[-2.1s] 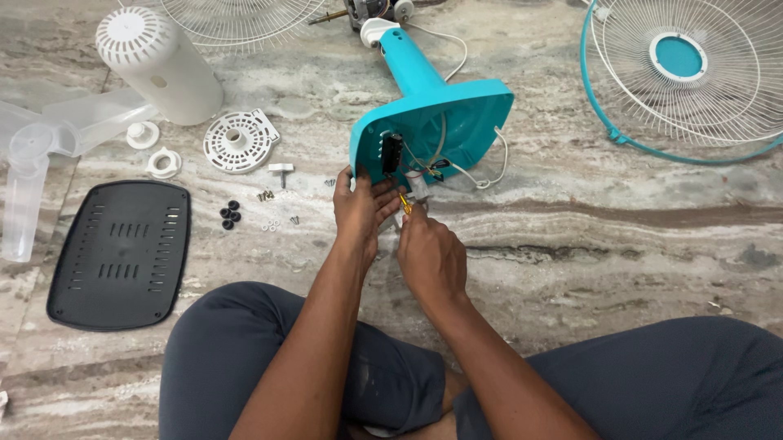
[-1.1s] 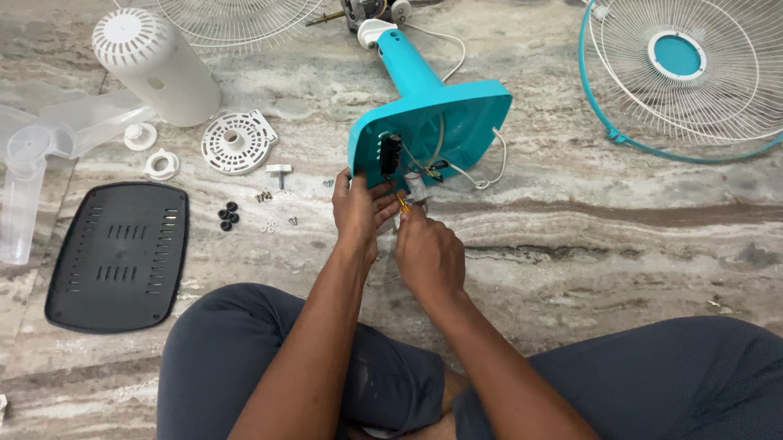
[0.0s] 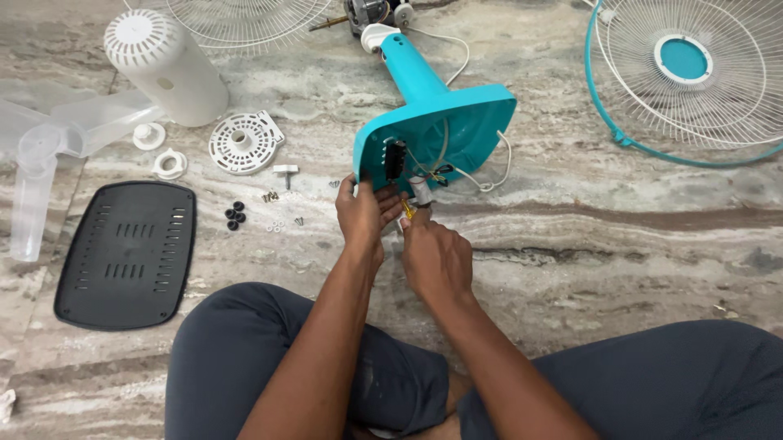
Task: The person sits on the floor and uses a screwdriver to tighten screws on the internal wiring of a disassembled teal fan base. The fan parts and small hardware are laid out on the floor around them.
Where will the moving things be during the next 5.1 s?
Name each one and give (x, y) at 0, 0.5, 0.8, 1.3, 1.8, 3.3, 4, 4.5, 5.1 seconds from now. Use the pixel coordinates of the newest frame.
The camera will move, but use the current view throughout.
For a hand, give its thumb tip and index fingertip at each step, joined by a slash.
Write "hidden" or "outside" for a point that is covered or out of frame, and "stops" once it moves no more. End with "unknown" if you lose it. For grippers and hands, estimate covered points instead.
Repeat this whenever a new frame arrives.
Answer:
yellow-handled screwdriver: (409, 210) (407, 211) (405, 211) (408, 210) (407, 212) (420, 222) (411, 212) (410, 220) (415, 214)
right hand: (403, 221)/(419, 230) (416, 207)/(411, 224) (408, 217)/(412, 228) (405, 223)/(420, 231) (414, 210)/(397, 224) (425, 212)/(411, 227) (411, 221)/(422, 225) (419, 218)/(407, 228) (414, 216)/(417, 219)

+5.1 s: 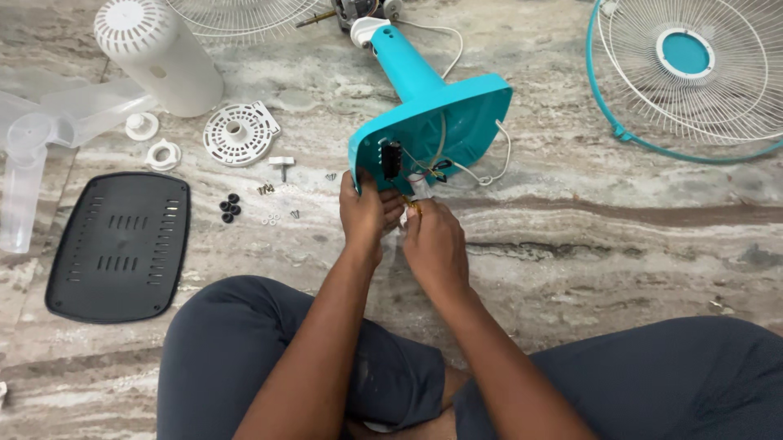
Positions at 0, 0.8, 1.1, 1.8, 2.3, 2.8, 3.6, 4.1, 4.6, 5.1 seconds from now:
yellow-handled screwdriver: (412, 208) (418, 210) (413, 215) (414, 214) (415, 212) (410, 214) (408, 220) (405, 214) (409, 229) (410, 216)
right hand: (412, 209)/(415, 213) (419, 218)/(422, 218) (414, 223)/(418, 217) (415, 224)/(419, 219) (417, 223)/(423, 215) (414, 227)/(420, 223) (401, 222)/(407, 220) (408, 213)/(411, 228) (411, 215)/(403, 230) (408, 225)/(416, 228)

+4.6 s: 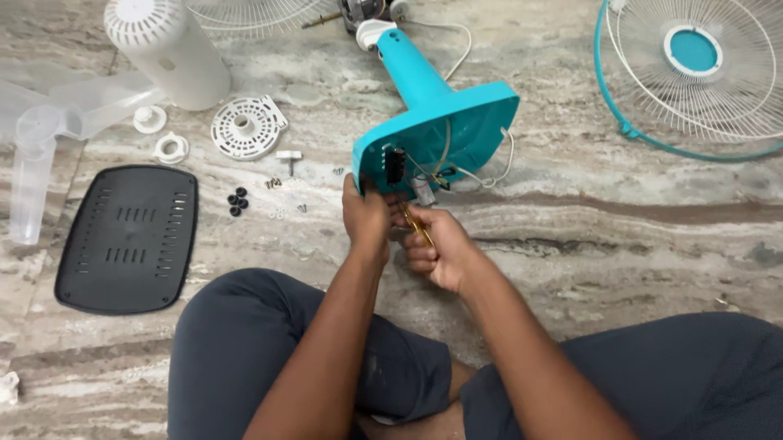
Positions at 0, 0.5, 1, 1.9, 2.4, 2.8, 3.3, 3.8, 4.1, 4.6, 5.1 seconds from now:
yellow-handled screwdriver: (414, 224) (415, 211) (413, 209) (411, 207) (414, 209) (416, 211) (411, 224) (410, 222) (408, 221) (408, 221) (407, 213)
right hand: (415, 210)/(407, 225) (412, 219)/(420, 223) (413, 216)/(421, 230) (412, 215)/(421, 219) (415, 206)/(406, 222) (420, 213)/(418, 214) (411, 231)/(412, 221) (407, 230)/(409, 221) (408, 231)/(408, 220) (404, 228)/(408, 222) (409, 220)/(406, 226)

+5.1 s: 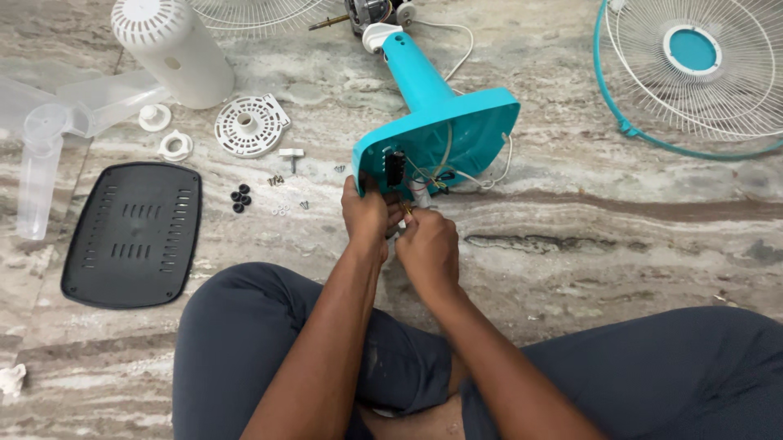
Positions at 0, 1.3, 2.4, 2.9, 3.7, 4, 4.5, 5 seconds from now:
yellow-handled screwdriver: (407, 211) (424, 221) (415, 220) (410, 222) (410, 225) (409, 225) stops
left hand: (370, 171)/(376, 176) (378, 209)/(339, 176) (311, 203)/(307, 193) (306, 207)/(305, 200) (322, 202)/(309, 191) (313, 203)/(309, 198) (317, 207)/(308, 199) (321, 186)/(316, 181)
right hand: (409, 218)/(407, 224) (416, 239)/(415, 220) (409, 234)/(411, 219) (403, 236)/(406, 223) stops

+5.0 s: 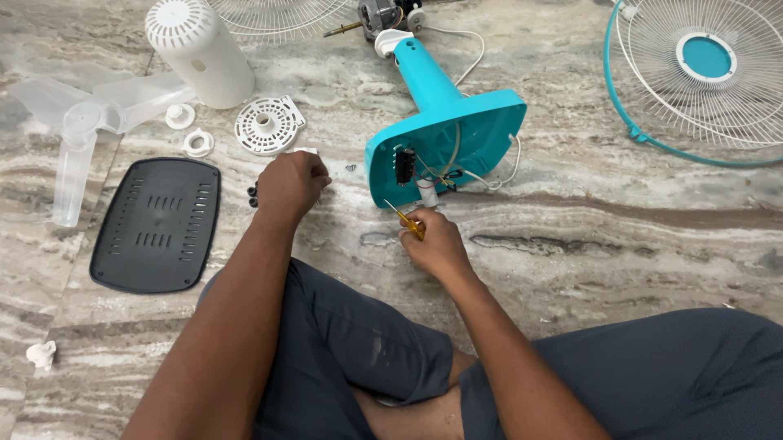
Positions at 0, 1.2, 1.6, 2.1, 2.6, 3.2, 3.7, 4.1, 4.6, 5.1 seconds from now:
yellow-handled screwdriver: (406, 221) (399, 222) (398, 222) (399, 221) (399, 221) (401, 218) (419, 220) stops
left hand: (328, 182)/(323, 177) (347, 166)/(348, 164) (347, 167)/(348, 165) (334, 154)/(338, 151) (339, 159)/(339, 153) (365, 188)/(366, 142) (386, 192)/(383, 167) stops
right hand: (402, 232)/(406, 224) (394, 232)/(398, 224) (395, 232)/(399, 222) (395, 232)/(399, 222) (394, 232)/(400, 222) (400, 228)/(393, 230) (419, 231)/(410, 229) (420, 225)/(417, 219) (424, 227)/(423, 218) (421, 226)/(424, 216)

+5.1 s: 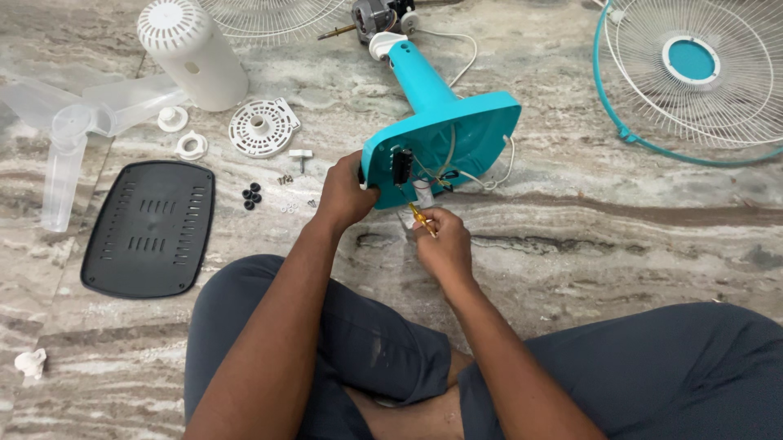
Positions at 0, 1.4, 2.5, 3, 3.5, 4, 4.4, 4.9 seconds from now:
right hand: (417, 225)/(419, 215) (415, 211)/(421, 208) (429, 200)/(419, 206) (417, 215)/(406, 226) (418, 214)/(408, 222) (420, 211)/(409, 218) (419, 210)/(409, 223) (410, 213)/(414, 220)

